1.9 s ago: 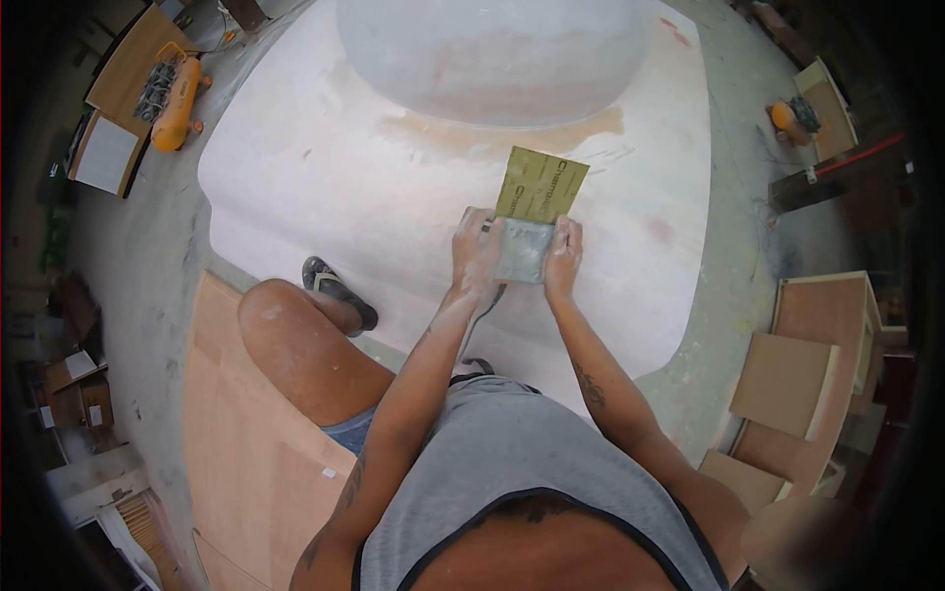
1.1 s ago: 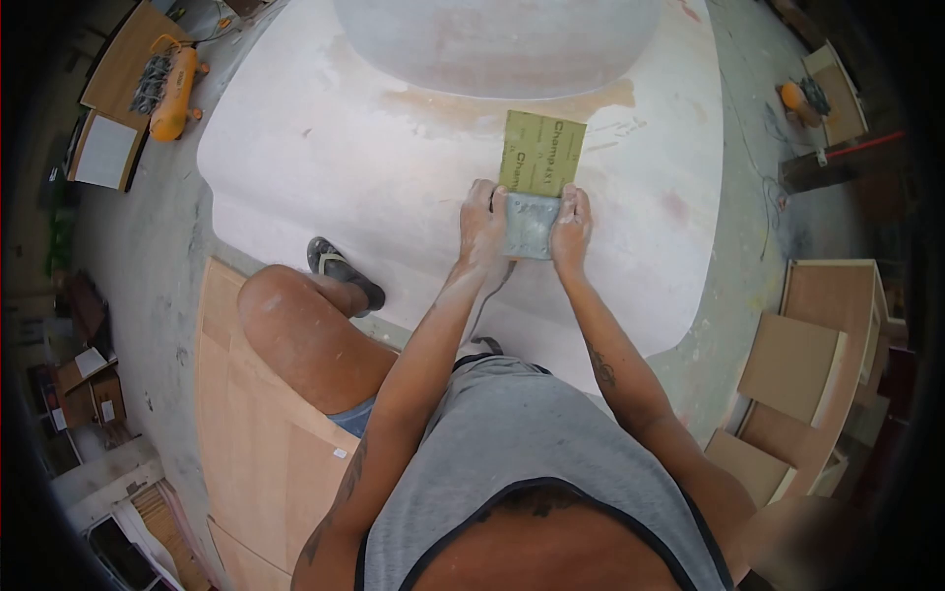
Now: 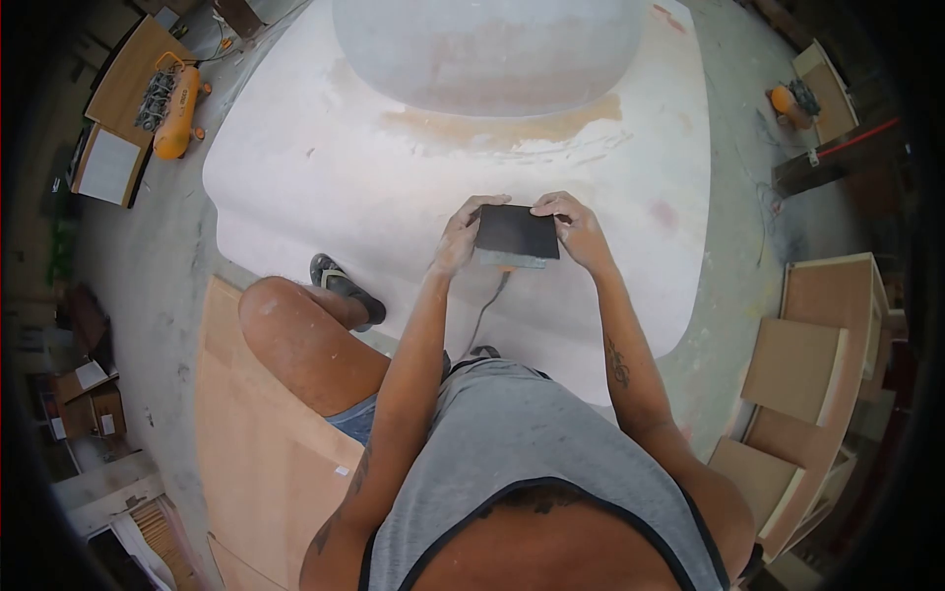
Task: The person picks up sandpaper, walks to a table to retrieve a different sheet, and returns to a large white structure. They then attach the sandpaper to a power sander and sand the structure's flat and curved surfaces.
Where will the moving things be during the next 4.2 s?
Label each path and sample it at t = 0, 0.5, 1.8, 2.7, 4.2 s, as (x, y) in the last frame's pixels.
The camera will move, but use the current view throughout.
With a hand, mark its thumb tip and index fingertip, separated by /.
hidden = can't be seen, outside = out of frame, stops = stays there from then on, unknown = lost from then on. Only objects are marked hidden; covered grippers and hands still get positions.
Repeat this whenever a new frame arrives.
grey and orange power sander: (514, 259) hidden (526, 232) stops
black sandpaper sheet with green backing: (517, 232) (521, 241) (527, 204) stops
left hand: (492, 215)/(501, 198) (477, 231)/(509, 211) (515, 210)/(509, 200) (523, 208)/(525, 203) (525, 212)/(528, 204)
right hand: (547, 225)/(535, 211) (562, 239)/(545, 217) (557, 210)/(547, 197) stops

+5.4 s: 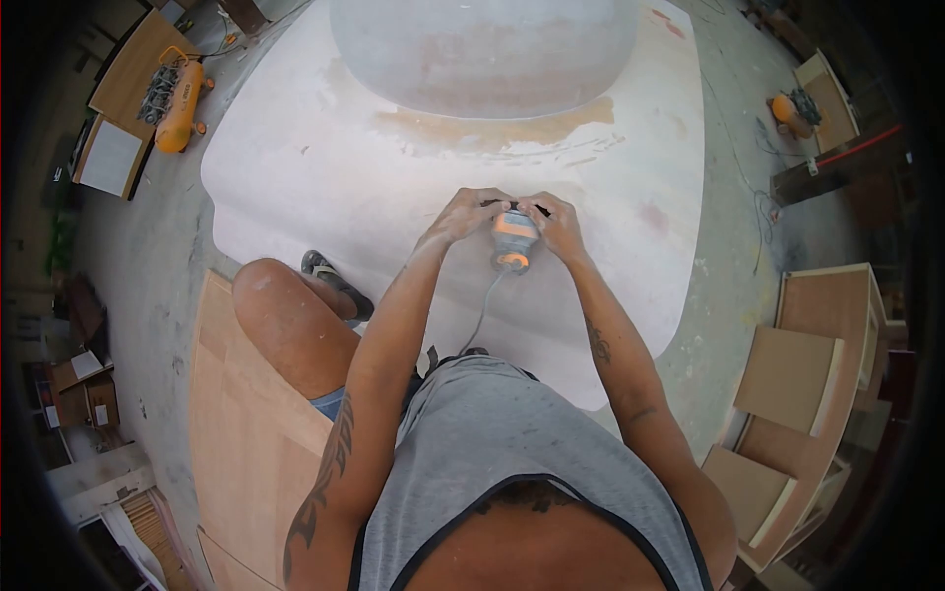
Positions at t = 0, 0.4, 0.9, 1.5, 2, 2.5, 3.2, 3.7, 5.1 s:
black sandpaper sheet with green backing: (514, 205) (511, 212) (505, 212) (506, 212) (507, 212) (508, 212) (513, 214) (519, 216) (524, 224)
left hand: (507, 206)/(510, 201) (500, 218)/(509, 210) (495, 223)/(507, 212) (488, 219)/(502, 209) (486, 220)/(501, 209) (490, 221)/(507, 208) (501, 217)/(504, 211) (508, 218)/(507, 214) (513, 228)/(512, 219)
right hand: (526, 206)/(522, 203) (521, 216)/(520, 209) (516, 216)/(516, 212) (517, 215)/(517, 212) (518, 216)/(517, 212) (511, 217)/(515, 212) (522, 220)/(521, 217) (529, 219)/(527, 215) (541, 231)/(539, 225)

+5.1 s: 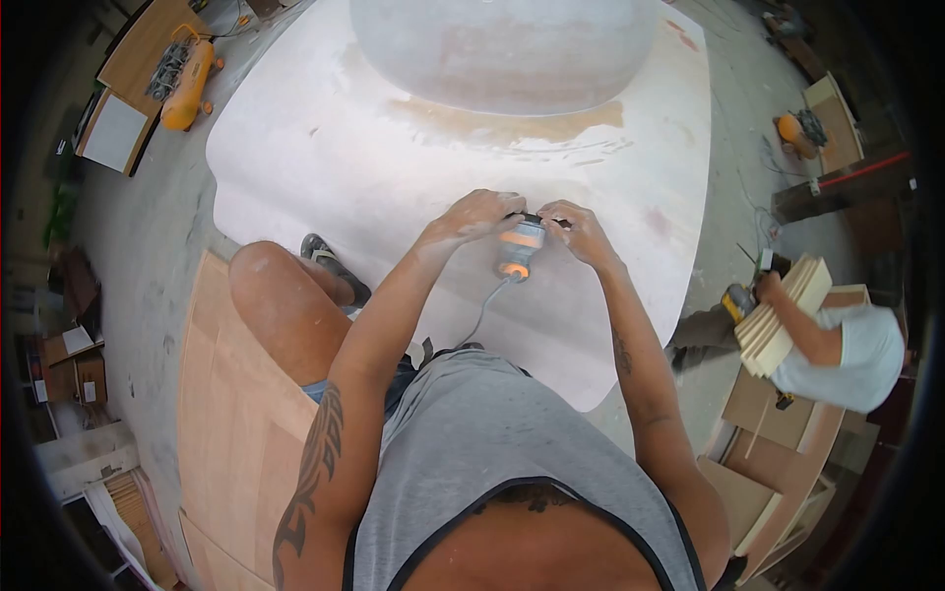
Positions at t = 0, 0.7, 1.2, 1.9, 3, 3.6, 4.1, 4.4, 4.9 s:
grey and orange power sander: (518, 247) (524, 247) (517, 254) (514, 255) (520, 257) (516, 231) stops
black sandpaper sheet with green backing: (532, 217) (533, 219) (529, 225) (526, 226) (537, 236) (527, 208) stops
left hand: (520, 221)/(519, 212) (524, 218)/(532, 208) (516, 229)/(537, 218) (522, 232)/(532, 221) (531, 246)/(548, 231) (528, 216)/(538, 207) stops
right hand: (548, 226)/(547, 219) (552, 227)/(550, 220) (549, 242)/(546, 228) (548, 242)/(545, 228) (508, 274)/(501, 276) (507, 244)/(503, 244) stops

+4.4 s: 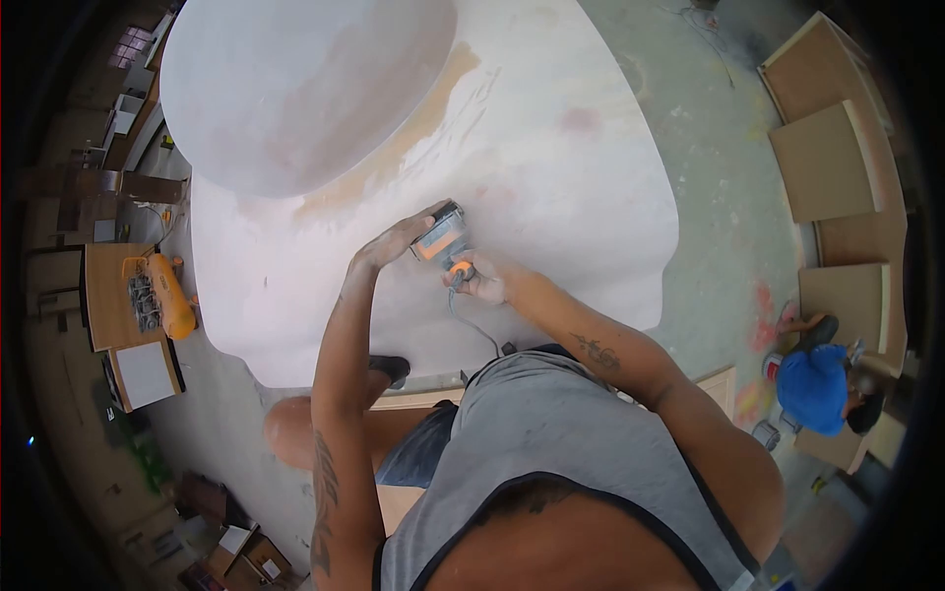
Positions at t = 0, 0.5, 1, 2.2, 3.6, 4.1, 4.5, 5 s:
left hand: (434, 218)/(444, 204) (435, 221)/(445, 205) (439, 225)/(444, 212) (445, 217)/(454, 203) (429, 235)/(437, 212) (429, 239)/(436, 214) (429, 233)/(436, 212) (430, 229)/(438, 214)
right hand: (453, 254)/(449, 261) (456, 253)/(451, 260) (462, 250)/(451, 257) (455, 249)/(448, 260) (454, 234)/(442, 204) (463, 231)/(434, 215) (458, 226)/(434, 214) (459, 223)/(442, 212)

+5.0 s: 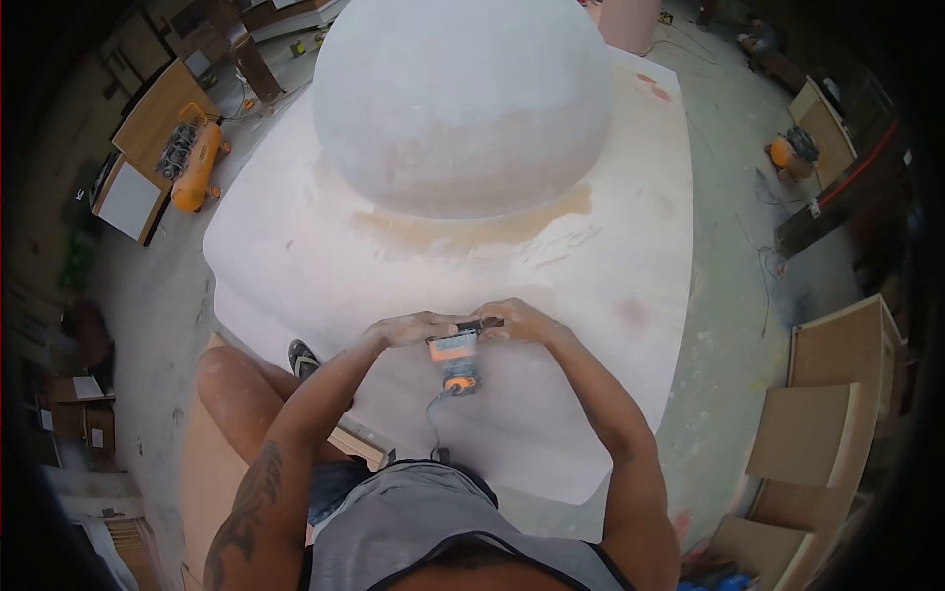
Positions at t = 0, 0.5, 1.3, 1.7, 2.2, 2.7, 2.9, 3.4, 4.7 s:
grey and orange power sander: (455, 358) (455, 362) (502, 450) (510, 456) (538, 416) (544, 408) (537, 420) (492, 426) (507, 342)
black sandpaper sheet with green backing: (468, 325) (447, 335) (487, 420) (491, 417) (526, 394) (530, 396) (528, 403) (490, 406) (499, 317)
left hand: (459, 332)/(470, 321) (451, 345)/(458, 323) (481, 465)/(479, 424) (473, 455)/(496, 414) (471, 97)/(467, 60) (469, 362)/(469, 341) (471, 369)/(469, 344) (483, 358)/(480, 327) (437, 214)/(431, 171)
right hand: (483, 341)/(475, 321) (479, 368)/(467, 365) (536, 422)/(500, 430) (550, 422)/(517, 414) (561, 434)/(549, 420) (557, 421)/(568, 414) (546, 433)/(558, 426) (491, 437)/(511, 438) (514, 355)/(531, 357)

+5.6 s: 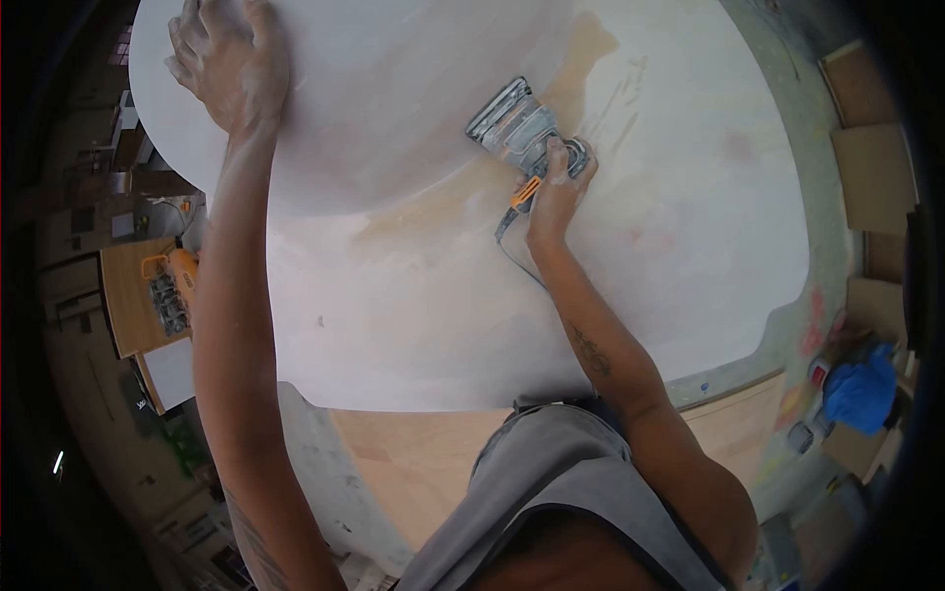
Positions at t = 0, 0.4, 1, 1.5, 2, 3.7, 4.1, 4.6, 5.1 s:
grey and orange power sander: (527, 136) (531, 145) (546, 142) (559, 136) (546, 143) (461, 186) (443, 195) (487, 178) (487, 180)
black sandpaper sheet with green backing: (493, 103) (502, 107) (522, 104) (536, 100) (526, 110) (446, 153) (430, 163) (468, 146) (468, 146)
right hand: (555, 140)/(573, 140) (547, 154)/(566, 162) (551, 161)/(571, 167) (577, 151)/(596, 156) (561, 160)/(576, 164) (464, 204)/(494, 205) (440, 213)/(468, 210) (499, 195)/(522, 193) (496, 197)/(517, 197)

